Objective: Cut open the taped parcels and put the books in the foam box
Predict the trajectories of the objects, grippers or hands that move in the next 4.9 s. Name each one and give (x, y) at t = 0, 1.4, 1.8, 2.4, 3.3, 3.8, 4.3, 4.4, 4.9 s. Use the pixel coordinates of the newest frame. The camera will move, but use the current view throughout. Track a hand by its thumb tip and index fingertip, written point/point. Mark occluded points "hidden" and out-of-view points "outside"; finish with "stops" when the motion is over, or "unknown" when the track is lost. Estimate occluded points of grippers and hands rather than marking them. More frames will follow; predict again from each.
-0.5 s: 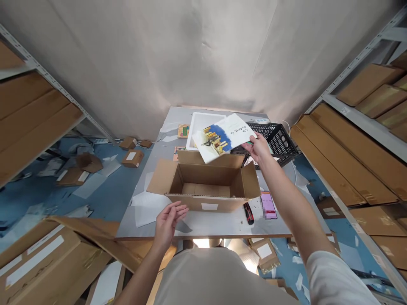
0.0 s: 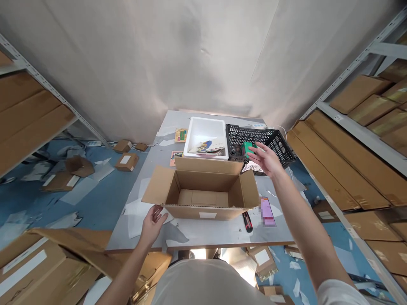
open empty cardboard box: (203, 191) (343, 280) outside outside hidden hidden hidden hidden hidden
taped parcel with thin white strip: hidden hidden hidden hidden outside outside outside outside (122, 212)
left hand: (167, 213)/(162, 206) (269, 274)/(268, 230) outside/(316, 280) (277, 295)/(275, 273) unknown
right hand: (256, 151)/(257, 146) outside outside outside outside outside outside outside/(54, 278) (145, 183)/(142, 179)

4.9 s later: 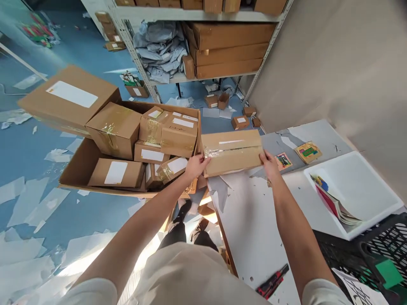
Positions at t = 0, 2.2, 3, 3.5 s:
parcel with handwriting and white patches: (179, 134) (136, 155) (124, 159) (128, 220)
left hand: (211, 160)/(208, 160) (115, 166)/(110, 164) (101, 169)/(106, 164) (77, 246)/(91, 212)
right hand: (260, 154)/(258, 148) (164, 152)/(169, 144) (167, 149)/(174, 145) (202, 213)/(204, 203)

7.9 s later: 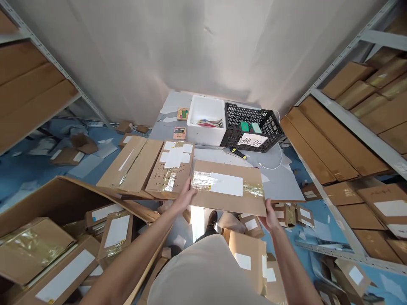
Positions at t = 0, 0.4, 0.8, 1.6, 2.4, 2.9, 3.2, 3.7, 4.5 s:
gold-taped parcel with white labels: (227, 187) (220, 168) (223, 167) (226, 166) (223, 164) (223, 163) (222, 164) (226, 167) (226, 167)
left hand: (196, 189)/(195, 174) (204, 169)/(196, 164) (209, 166)/(201, 162) (212, 179)/(205, 171) (206, 162)/(198, 158) (206, 170)/(199, 166) (207, 182)/(200, 176) (205, 171)/(200, 168) (205, 163)/(203, 165)

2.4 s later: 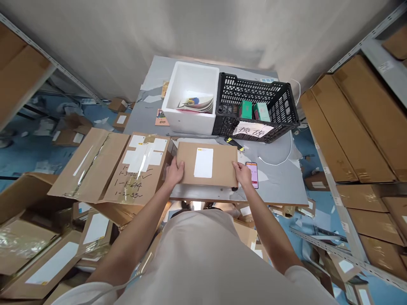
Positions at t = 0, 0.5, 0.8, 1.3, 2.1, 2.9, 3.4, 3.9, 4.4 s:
gold-taped parcel with white labels: (207, 164) (207, 163) (206, 164) (208, 171) (208, 171) (207, 172) (206, 168) (204, 167) (206, 174)
left hand: (183, 162)/(177, 156) (182, 174)/(177, 166) (185, 185)/(180, 176) (178, 177)/(176, 170) (178, 168)/(180, 166) (181, 167)/(179, 163) (183, 163)/(180, 157) (184, 187)/(180, 180) (179, 176)/(176, 173)
right hand: (234, 162)/(232, 166) (238, 172)/(231, 172) (228, 188)/(230, 175) (236, 179)/(234, 179) (242, 171)/(234, 174) (237, 167)/(235, 171) (237, 165)/(232, 170) (227, 193)/(230, 176) (234, 178)/(234, 177)

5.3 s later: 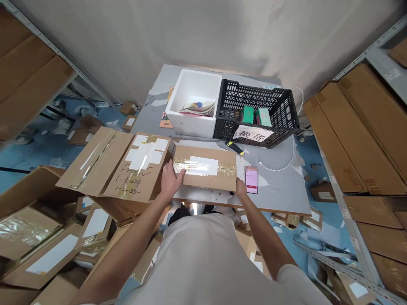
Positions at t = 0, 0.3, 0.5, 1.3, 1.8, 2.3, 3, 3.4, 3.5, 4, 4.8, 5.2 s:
red and black utility knife: hidden hidden (252, 158) (192, 164) (199, 167) (251, 174) (251, 184) (250, 184) (251, 184) (255, 189) (243, 190) (236, 162)
left hand: (185, 170)/(173, 160) (192, 180)/(195, 171) (191, 180)/(196, 171) (190, 180)/(195, 171) (190, 181)/(195, 172) (191, 180)/(195, 172) (207, 188)/(199, 164) stops

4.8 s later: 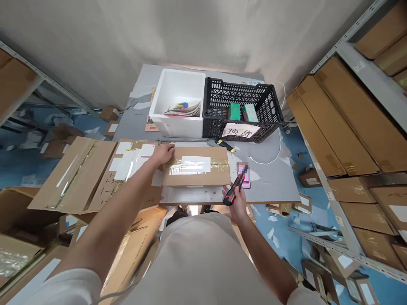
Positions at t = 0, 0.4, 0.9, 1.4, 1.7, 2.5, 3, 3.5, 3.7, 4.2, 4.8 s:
red and black utility knife: (235, 186) (226, 159) (230, 190) (231, 189) (239, 164) (240, 175) (240, 175) (243, 170) (244, 173) (245, 186) (235, 175)
left hand: (173, 149)/(174, 146) (177, 177)/(173, 181) (186, 159)/(181, 152) (187, 144)/(183, 138) (176, 171)/(168, 165) (202, 187)/(192, 161) (202, 189)/(192, 161) (202, 186)/(191, 160) (203, 186)/(191, 159) (204, 185)/(191, 158) (174, 182)/(170, 177)
right hand: (236, 185)/(235, 182) (227, 161)/(227, 159) (230, 189)/(230, 188) (232, 187)/(231, 184) (239, 162)/(239, 162) (242, 178)/(241, 168) (242, 177)/(242, 167) (245, 173)/(240, 163) (243, 175)/(238, 164) (249, 191)/(242, 180) (231, 178)/(231, 176)

